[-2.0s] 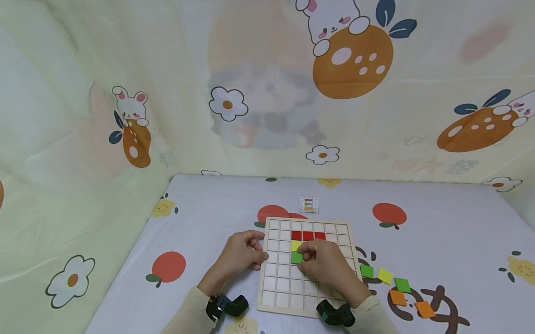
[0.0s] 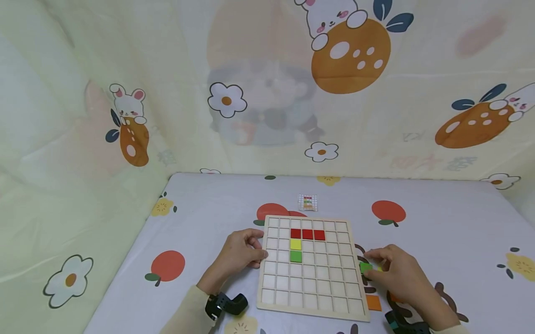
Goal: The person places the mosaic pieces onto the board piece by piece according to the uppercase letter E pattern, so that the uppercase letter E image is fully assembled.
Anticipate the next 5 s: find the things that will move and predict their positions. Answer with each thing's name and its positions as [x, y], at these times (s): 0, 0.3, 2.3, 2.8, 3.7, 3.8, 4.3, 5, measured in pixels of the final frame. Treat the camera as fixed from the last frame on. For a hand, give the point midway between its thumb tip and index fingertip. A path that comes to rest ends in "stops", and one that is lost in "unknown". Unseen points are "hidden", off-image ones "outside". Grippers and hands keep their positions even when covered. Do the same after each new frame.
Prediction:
green square tile: [365, 268] [367, 268] [325, 256] [314, 255] [309, 257] stops
right hand: [368, 261] [370, 265] [331, 255] [321, 255] [316, 257] stops

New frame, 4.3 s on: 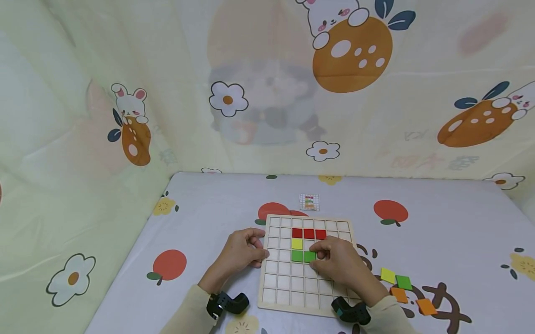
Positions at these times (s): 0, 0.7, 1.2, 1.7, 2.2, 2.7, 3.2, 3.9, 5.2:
green square tile: [404, 282] [404, 282] [404, 282] [404, 282] [404, 281] [405, 283] [388, 270] [343, 255] [322, 257]
right hand: [317, 256] [317, 256] [341, 254] [398, 266] [407, 280] [407, 281] [393, 264] [349, 254] [330, 256]

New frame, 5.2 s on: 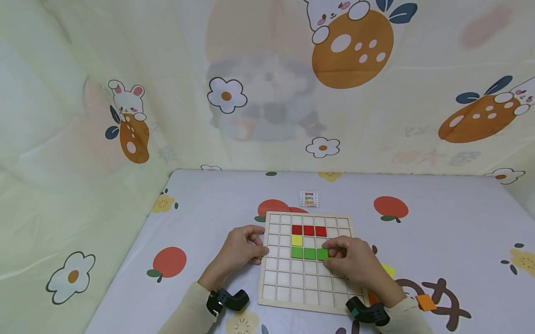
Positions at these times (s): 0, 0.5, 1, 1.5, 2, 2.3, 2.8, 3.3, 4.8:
yellow square tile: [389, 270] [389, 270] [389, 270] [389, 270] [389, 270] [388, 269] [384, 269] [369, 266] [366, 262]
right hand: [329, 253] [330, 253] [330, 253] [340, 246] [386, 258] [389, 268] [384, 266] [374, 263] [370, 263]

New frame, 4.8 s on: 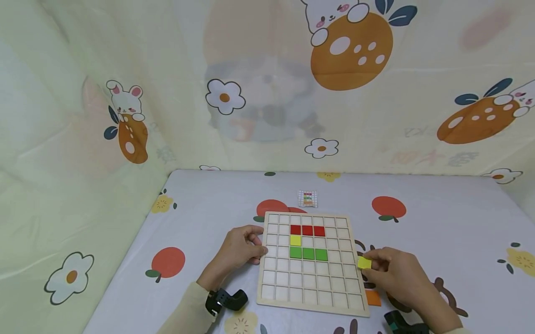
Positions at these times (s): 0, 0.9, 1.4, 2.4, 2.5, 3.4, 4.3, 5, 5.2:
yellow square tile: [364, 263] [307, 264] [299, 265] stops
right hand: [367, 263] [314, 264] [307, 264] [304, 265] [304, 265] [343, 265] [376, 296] stops

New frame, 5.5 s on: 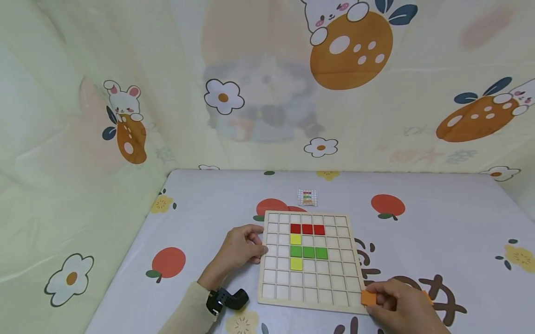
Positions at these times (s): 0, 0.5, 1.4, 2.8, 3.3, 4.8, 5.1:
orange square tile: [369, 298] [351, 294] [300, 277] stops
right hand: [373, 296] [354, 293] [307, 277] [303, 277] [304, 277] [380, 271] [392, 279]

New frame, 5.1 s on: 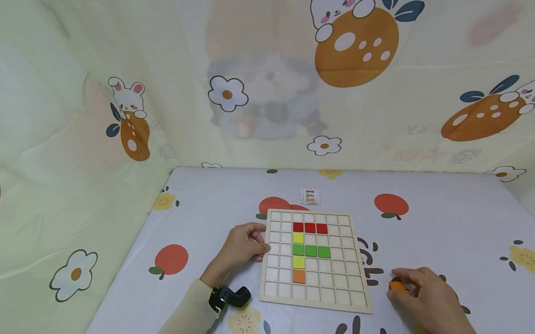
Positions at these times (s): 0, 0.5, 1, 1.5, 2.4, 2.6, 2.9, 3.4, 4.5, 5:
orange square tile: [397, 287] [394, 291] [383, 287] [375, 284] [360, 280] [344, 278] [324, 277] [316, 277] stops
right hand: [395, 279] [393, 288] [389, 280] [382, 280] [364, 279] [350, 278] [331, 278] [322, 277] stops

